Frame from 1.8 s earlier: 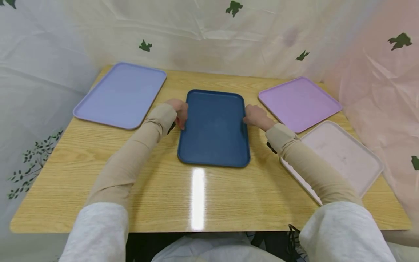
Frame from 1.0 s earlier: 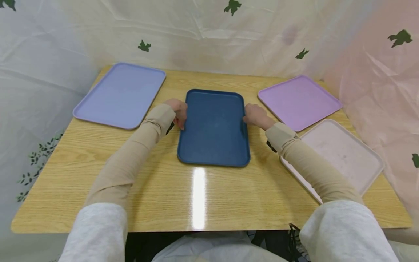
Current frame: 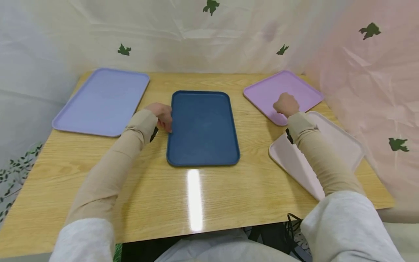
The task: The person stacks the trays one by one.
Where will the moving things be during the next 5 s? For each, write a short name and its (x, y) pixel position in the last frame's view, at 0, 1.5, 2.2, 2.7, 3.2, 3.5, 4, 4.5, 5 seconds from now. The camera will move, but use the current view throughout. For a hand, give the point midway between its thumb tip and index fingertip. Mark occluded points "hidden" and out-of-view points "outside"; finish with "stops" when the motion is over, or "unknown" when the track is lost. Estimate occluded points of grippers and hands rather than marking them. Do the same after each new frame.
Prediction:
pinkish purple tray: (283, 95) (282, 96) (285, 96) (283, 98) (282, 100) (277, 101) (275, 102) (269, 105) (260, 106)
left hand: (171, 129) (171, 128) (171, 129) (170, 130) (175, 115) (188, 110) (223, 110) (229, 110) (224, 107)
right hand: (279, 109) (299, 113) (302, 113) unknown

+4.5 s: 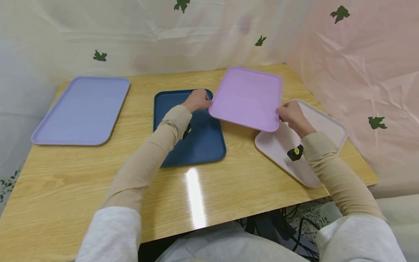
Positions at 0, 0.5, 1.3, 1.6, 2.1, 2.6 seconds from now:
pinkish purple tray: (247, 98) (239, 100) (225, 104) (217, 103) (204, 100) (192, 99)
left hand: (209, 106) (204, 104) (190, 99) (183, 99) (169, 98) (156, 97)
right hand: (279, 113) (271, 114) (259, 114) (251, 113) (239, 109) (229, 106)

